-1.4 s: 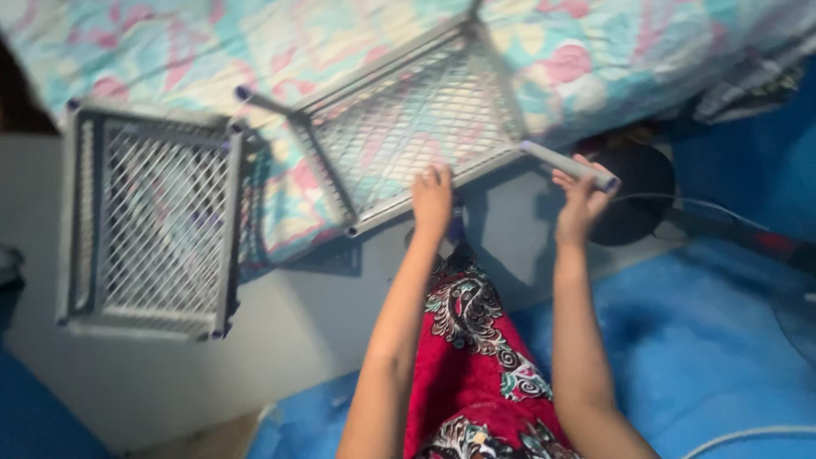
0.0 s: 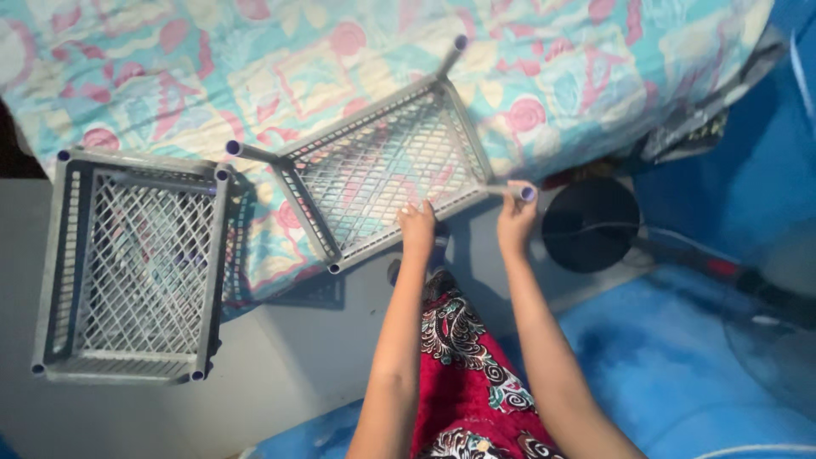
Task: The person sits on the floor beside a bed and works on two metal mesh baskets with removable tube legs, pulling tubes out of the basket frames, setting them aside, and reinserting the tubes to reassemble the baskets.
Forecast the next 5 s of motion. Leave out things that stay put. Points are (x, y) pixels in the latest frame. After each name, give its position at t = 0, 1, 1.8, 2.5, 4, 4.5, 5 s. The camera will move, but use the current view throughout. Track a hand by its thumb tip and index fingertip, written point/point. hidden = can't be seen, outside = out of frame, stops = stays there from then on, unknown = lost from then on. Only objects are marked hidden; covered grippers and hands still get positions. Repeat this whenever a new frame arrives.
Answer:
grey tube leg with purple tip: hidden hidden (266, 183) (364, 220) (351, 254) (355, 239) (355, 239)
left hand: (423, 209)/(422, 189) (215, 170)/(195, 177) (281, 210)/(257, 201) (351, 222)/(358, 230) (343, 223)/(343, 223) (313, 222)/(290, 220) (215, 277)/(204, 270)
right hand: (507, 182)/(515, 173) (318, 227)/(305, 197) (265, 199)/(257, 171) (369, 206)/(369, 200) (343, 262)/(332, 254) (390, 242)/(379, 209) (319, 202)/(307, 172)

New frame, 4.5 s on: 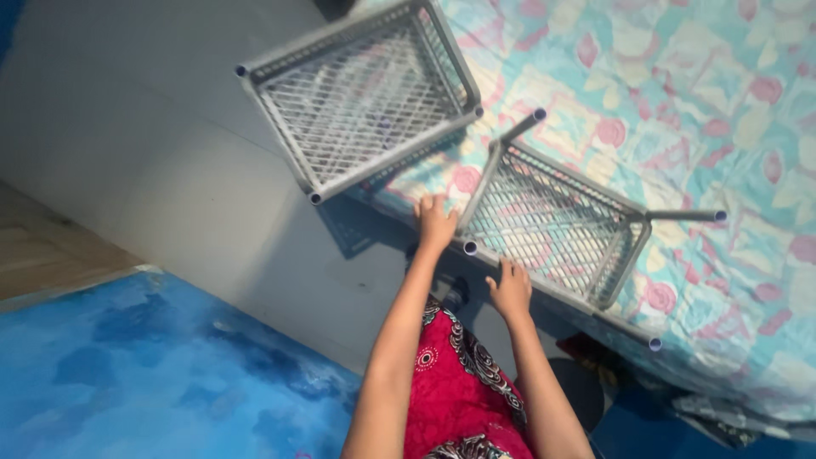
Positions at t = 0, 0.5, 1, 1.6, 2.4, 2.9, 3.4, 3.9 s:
grey mesh basket: (362, 99) (363, 98) (396, 73) (644, 236) (620, 228) (616, 227) (611, 223) (603, 226)
left hand: (460, 204)/(448, 186) (373, 160)/(371, 148) (370, 174)/(376, 162) (506, 264)/(523, 238) (470, 235)/(474, 213) (467, 232)/(471, 212) (476, 231)/(472, 207) (471, 214)/(461, 203)
right hand: (483, 272)/(502, 246) (495, 202)/(511, 178) (432, 186)/(433, 141) (570, 295)/(568, 278) (566, 273)/(563, 262) (563, 270)/(557, 261) (555, 265)/(550, 260) (544, 269)/(543, 263)

